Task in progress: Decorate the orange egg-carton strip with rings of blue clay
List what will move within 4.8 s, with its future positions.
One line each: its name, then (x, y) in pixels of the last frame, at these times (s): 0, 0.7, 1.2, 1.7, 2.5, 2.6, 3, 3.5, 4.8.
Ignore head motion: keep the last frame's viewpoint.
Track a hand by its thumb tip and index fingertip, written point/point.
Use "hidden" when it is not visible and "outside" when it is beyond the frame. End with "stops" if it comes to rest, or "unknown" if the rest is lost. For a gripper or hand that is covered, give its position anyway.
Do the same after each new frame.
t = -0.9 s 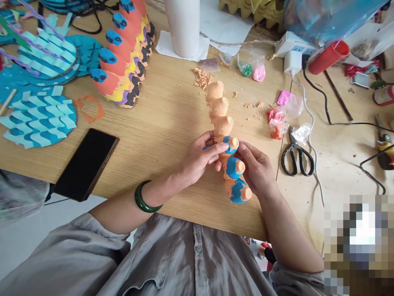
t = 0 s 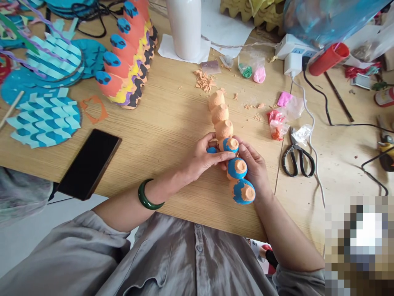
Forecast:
orange egg-carton strip: (229, 145) (231, 135) (230, 135) (231, 135) (232, 138) (231, 139) (225, 146) (234, 144) (226, 140)
lump of blue clay: (211, 150) (211, 152) (211, 150) hidden hidden hidden hidden (213, 157) (203, 139)
left hand: (240, 155)/(230, 140) (240, 156)/(228, 143) (237, 152)/(229, 142) (232, 142)/(229, 142) (229, 153)/(228, 147) (229, 153)/(227, 151) (234, 155)/(240, 145) (233, 147)/(234, 151) (223, 138)/(217, 131)
right hand: (239, 144)/(233, 138) (246, 148)/(237, 137) (243, 147)/(238, 137) (243, 149)/(237, 138) (243, 150)/(235, 151) (238, 152)/(235, 159) (234, 154)/(234, 163) (244, 148)/(234, 156) (235, 147)/(230, 141)

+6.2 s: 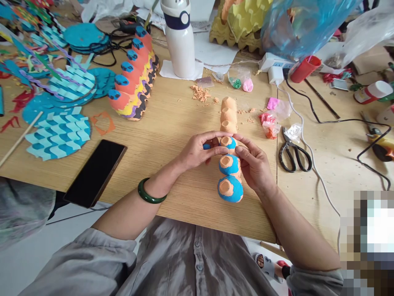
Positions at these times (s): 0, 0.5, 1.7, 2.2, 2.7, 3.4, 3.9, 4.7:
orange egg-carton strip: (228, 146) (228, 146) (232, 146) (234, 144) (243, 143) (240, 137) (235, 138) (228, 147)
lump of blue clay: (207, 146) (207, 148) (213, 153) (216, 159) (207, 156) (213, 153) hidden hidden
left hand: (232, 150)/(235, 136) (233, 151)/(231, 138) (237, 154)/(239, 134) (239, 161)/(247, 142) (230, 144)/(233, 154) (238, 153)/(231, 157) (233, 145)/(224, 156) (225, 141)/(221, 149)
right hand: (235, 146)/(234, 135) (234, 146)/(233, 136) (240, 145)/(236, 130) (240, 147)/(234, 147) (250, 143)/(243, 133) (246, 141)/(235, 141) (241, 144)/(235, 138) (235, 143)/(228, 143)

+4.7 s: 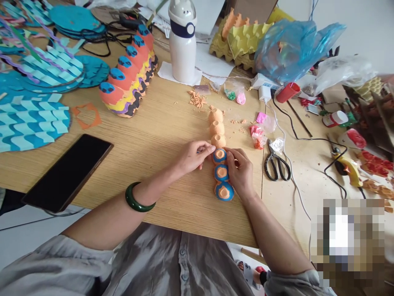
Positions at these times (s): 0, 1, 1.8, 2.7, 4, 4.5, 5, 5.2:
lump of blue clay: hidden hidden (223, 155) (219, 158) (220, 151) (205, 140) (197, 148) (197, 150)
left hand: (218, 148)/(213, 154) (230, 159)/(240, 147) (227, 150)/(228, 151) (227, 153)/(217, 161) (226, 156)/(224, 153) (213, 142)/(211, 139) (208, 149)/(212, 148) (207, 148)/(210, 148)
right hand: (227, 150)/(220, 149) (218, 163)/(223, 156) (225, 159)/(224, 152) (224, 160)/(222, 160) (223, 158)/(222, 157) (236, 151)/(233, 154) (232, 147)/(228, 150) (231, 148)/(227, 151)

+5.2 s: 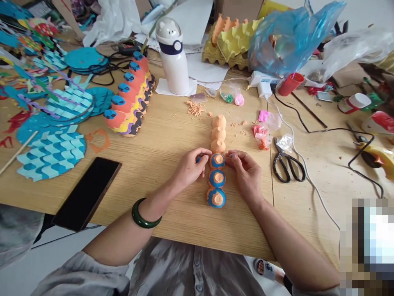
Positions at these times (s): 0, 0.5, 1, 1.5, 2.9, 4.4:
orange egg-carton strip: (217, 160) (220, 161) (224, 154) (224, 155) (218, 149) (215, 151)
lump of blue clay: (198, 159) (203, 166) (206, 163) (205, 163) hidden (205, 167)
left hand: (208, 156)/(211, 155) (217, 157)/(217, 159) (224, 161)/(220, 163) (224, 162)/(220, 164) (220, 163)/(219, 163) (217, 155)/(213, 166)
right hand: (232, 154)/(229, 157) (231, 154)/(228, 156) (230, 162)/(225, 157) (229, 165)/(221, 155) (225, 167)/(223, 154) (222, 167)/(225, 150)

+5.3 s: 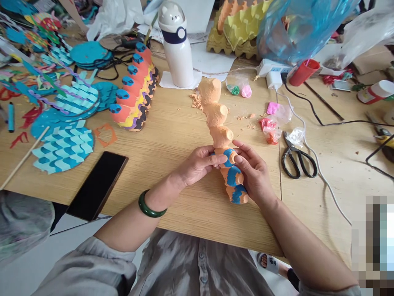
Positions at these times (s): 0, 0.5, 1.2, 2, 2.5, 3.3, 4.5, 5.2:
lump of blue clay: (212, 155) (210, 155) (210, 157) (210, 158) (210, 158) (206, 160) (218, 151) (230, 156)
left hand: (229, 156)/(227, 157) (230, 163)/(229, 155) (231, 164)/(229, 155) (232, 165)/(227, 156) (233, 166)/(230, 151) (220, 149)/(222, 159) (221, 145)/(228, 132) (232, 157)/(235, 148)
right hand: (234, 155)/(233, 142) (233, 154)/(231, 143) (232, 154)/(230, 145) (231, 153)/(232, 146) (241, 151)/(237, 142) (232, 163)/(231, 165) (236, 159)/(235, 147) (234, 159)/(234, 153)

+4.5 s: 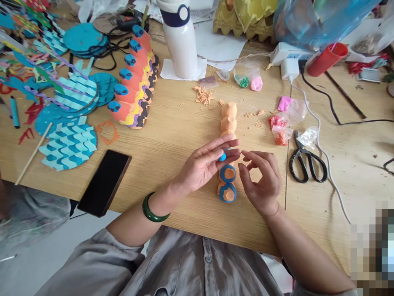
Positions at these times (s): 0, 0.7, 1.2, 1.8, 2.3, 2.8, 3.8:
lump of blue clay: (222, 156) (235, 161) (232, 161) (225, 155) (207, 154) hidden hidden
small pinch of blue clay: hidden hidden hidden (245, 157) (241, 148) (242, 148) (237, 158)
left hand: (225, 151)/(234, 136) (237, 164)/(240, 153) (237, 164)/(240, 157) (228, 150)/(230, 154) (220, 140)/(222, 143) (221, 151)/(223, 146) (231, 153)/(230, 155)
right hand: (241, 164)/(241, 153) (239, 165)/(240, 158) (238, 165)/(238, 165) (247, 157)/(245, 161) (244, 152)/(240, 151) (240, 157)/(240, 150) (241, 166)/(233, 162)

